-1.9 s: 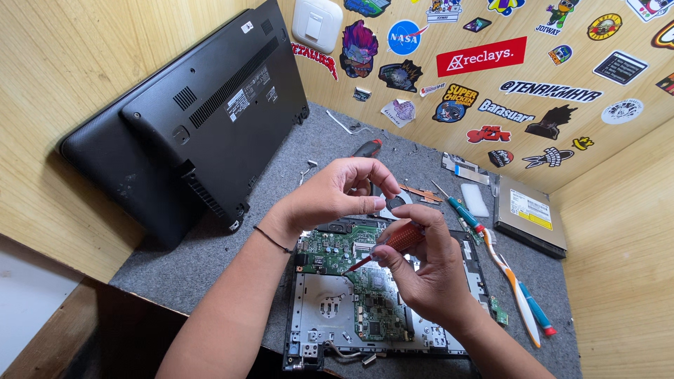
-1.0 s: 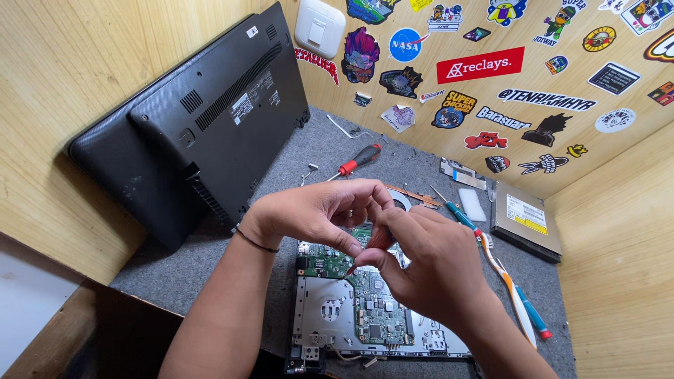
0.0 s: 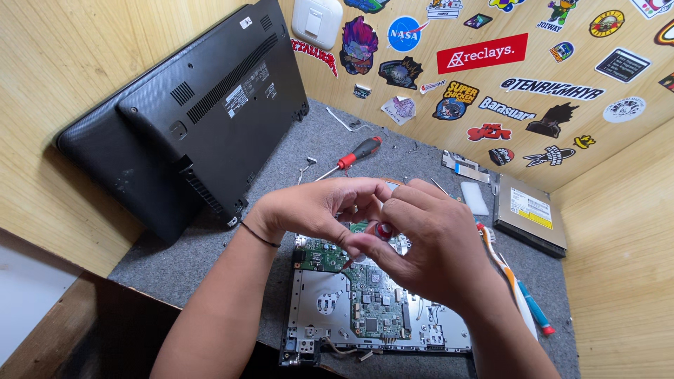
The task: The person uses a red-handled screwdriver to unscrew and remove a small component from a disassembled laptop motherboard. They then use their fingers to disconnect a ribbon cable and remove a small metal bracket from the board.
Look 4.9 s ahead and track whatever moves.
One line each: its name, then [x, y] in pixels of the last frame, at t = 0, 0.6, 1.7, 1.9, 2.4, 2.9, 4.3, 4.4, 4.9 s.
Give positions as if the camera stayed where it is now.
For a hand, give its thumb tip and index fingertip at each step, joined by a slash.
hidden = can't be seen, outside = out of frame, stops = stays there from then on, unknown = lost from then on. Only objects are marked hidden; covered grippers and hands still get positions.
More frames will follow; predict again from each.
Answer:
red screwdriver with clear collar and red shaft: [377, 233] [382, 232] [369, 254] [376, 249] [364, 253] [361, 244] [359, 250] [365, 249] [405, 197]
left hand: [362, 256]/[391, 218] [361, 265]/[399, 224] [365, 266]/[397, 227] [374, 254]/[393, 233] [368, 251]/[388, 229] [366, 261]/[378, 233] [312, 195]/[319, 195] [316, 199]/[319, 198] [318, 199]/[322, 201]
right hand: [350, 242]/[389, 238] [377, 239]/[377, 238] [360, 216]/[365, 214] [349, 238]/[357, 226] [371, 253]/[351, 259] [342, 244]/[359, 223] [362, 258]/[363, 250] [373, 249]/[373, 243] [416, 202]/[418, 184]

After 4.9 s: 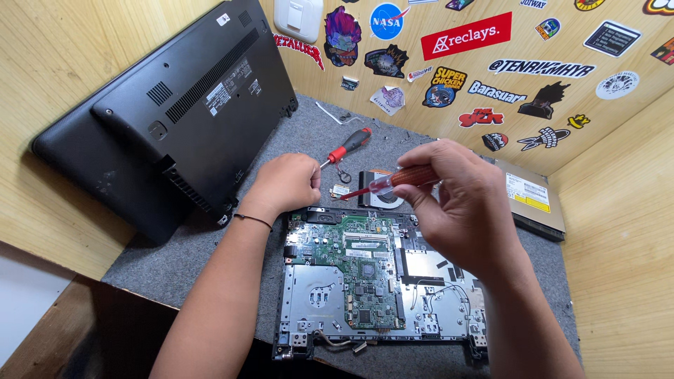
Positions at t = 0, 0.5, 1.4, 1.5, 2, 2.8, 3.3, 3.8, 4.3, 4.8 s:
red screwdriver with clear collar and red shaft: [388, 183] [428, 150] [411, 156] [410, 157] [412, 165] [327, 230] [317, 225] [286, 220] [296, 221] [305, 222]
tiny screw: hidden hidden [337, 156] [336, 156] [340, 172] [285, 259] hidden hidden hidden hidden
left hand: [309, 192]/[314, 195] [335, 161]/[331, 153] [335, 158]/[330, 145] [337, 158]/[334, 145] [330, 172]/[347, 147] [336, 164]/[349, 147] [317, 185]/[335, 176] [311, 226]/[296, 235] [295, 232]/[307, 228] [308, 235]/[305, 215]
right hand: [399, 188]/[399, 169] [441, 154]/[459, 136] [424, 162]/[443, 145] [424, 163]/[441, 147] [423, 168]/[436, 154] [334, 226]/[326, 214] [298, 235]/[322, 220] [301, 234]/[267, 210] [277, 235]/[308, 221] [290, 234]/[280, 224]

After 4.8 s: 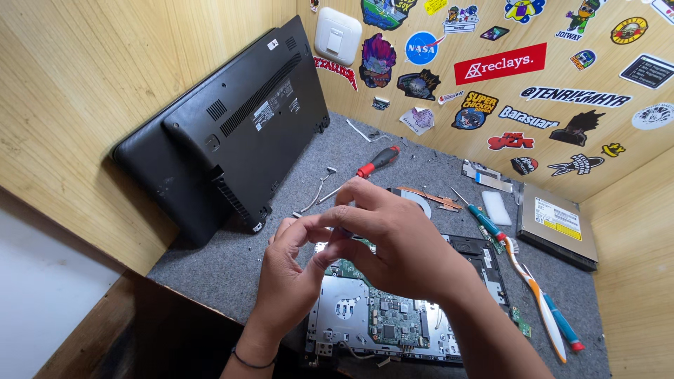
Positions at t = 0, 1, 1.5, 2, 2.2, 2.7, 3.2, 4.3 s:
red screwdriver with clear collar and red shaft: [340, 232] [346, 226] [339, 235] [332, 243] [331, 243] [330, 242] [329, 241] [485, 217]
left hand: [341, 245]/[338, 225] [339, 245]/[336, 230] [332, 251]/[338, 239] [335, 247]/[330, 235] [325, 248]/[323, 244] [304, 214]/[313, 208] [331, 181]/[341, 178] [339, 203]/[339, 205]
right hand: [327, 242]/[318, 232] [341, 229]/[358, 233] [344, 233]/[299, 242] [311, 238]/[345, 236] [342, 249]/[299, 235] [319, 246]/[318, 237] [318, 252]/[309, 243] [522, 198]/[510, 203]

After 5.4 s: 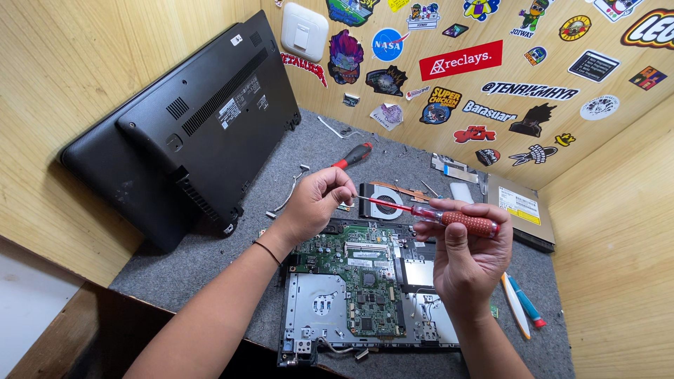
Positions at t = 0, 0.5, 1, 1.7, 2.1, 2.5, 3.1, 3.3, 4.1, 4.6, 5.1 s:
red screwdriver with clear collar and red shaft: [433, 214] [434, 216] [425, 232] [386, 266] [387, 265] [384, 267] [388, 267] [388, 268] [384, 300] [384, 303] [390, 297]
tiny screw: [356, 196] [359, 197] [360, 260] [355, 324] [355, 325] [355, 325] [357, 325] [357, 326] hidden hidden hidden
left hand: [349, 188]/[353, 196] [354, 193]/[358, 197] [362, 214]/[369, 218] [362, 224]/[366, 228] [362, 226]/[365, 229] [362, 228]/[365, 231] [361, 228]/[364, 232] [360, 228]/[363, 232] [380, 315]/[386, 294] [368, 315]/[385, 296] [378, 309]/[388, 303]
right hand: [454, 225]/[465, 213] [453, 228]/[466, 214] [455, 216]/[455, 199] [392, 243]/[388, 223] [395, 243]/[391, 224] [392, 245]/[387, 225] [394, 242]/[390, 226] [395, 245]/[390, 226] [390, 307]/[376, 276] [388, 305]/[375, 296] [397, 316]/[384, 288]

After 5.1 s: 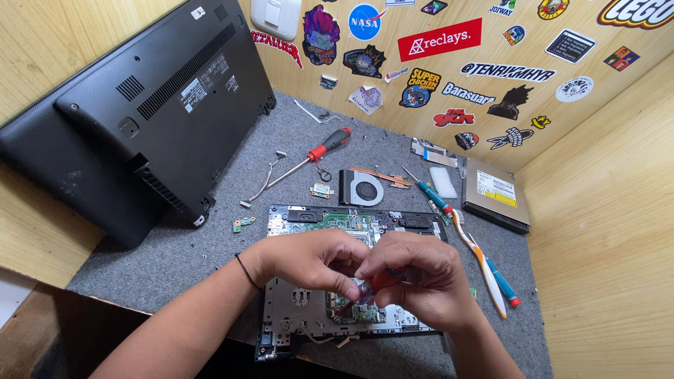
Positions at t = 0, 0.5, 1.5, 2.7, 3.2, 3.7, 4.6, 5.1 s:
red screwdriver with clear collar and red shaft: [369, 286] [348, 289] [361, 283] hidden hidden hidden [399, 181] [404, 185]
small wireless card with gold contacts: [321, 191] [321, 191] [321, 191] [321, 191] [321, 191] [324, 190] [373, 198] [385, 211]
left hand: [357, 298]/[367, 291] [349, 297]/[360, 286] [325, 189]/[332, 191] [187, 316]/[199, 319] [302, 242]/[311, 232] [324, 197]/[323, 183] [366, 200]/[377, 191] [377, 214]/[382, 201]
right hand: [375, 306]/[362, 277] [361, 297]/[352, 271] [387, 262]/[370, 246] unknown

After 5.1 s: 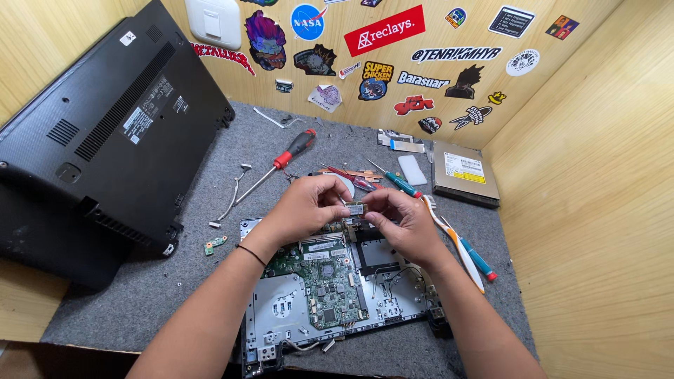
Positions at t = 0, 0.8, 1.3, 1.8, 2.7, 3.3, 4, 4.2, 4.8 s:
small wireless card with gold contacts: [355, 210] [368, 217] [372, 248] [368, 253] [373, 253] [374, 251] [361, 278] [361, 279] [373, 293]
left hand: [348, 213]/[352, 199] [364, 229]/[360, 211] [352, 244]/[351, 230] [353, 246]/[354, 233] [350, 249]/[353, 237] [344, 242]/[348, 230] stops
right hand: [365, 214]/[360, 201] [368, 210]/[369, 204] [374, 243]/[373, 237] [369, 249]/[368, 244] [382, 248]/[374, 245] [381, 259]/[374, 237] [367, 291]/[364, 275] [368, 290]/[364, 279] [382, 311]/[374, 288]

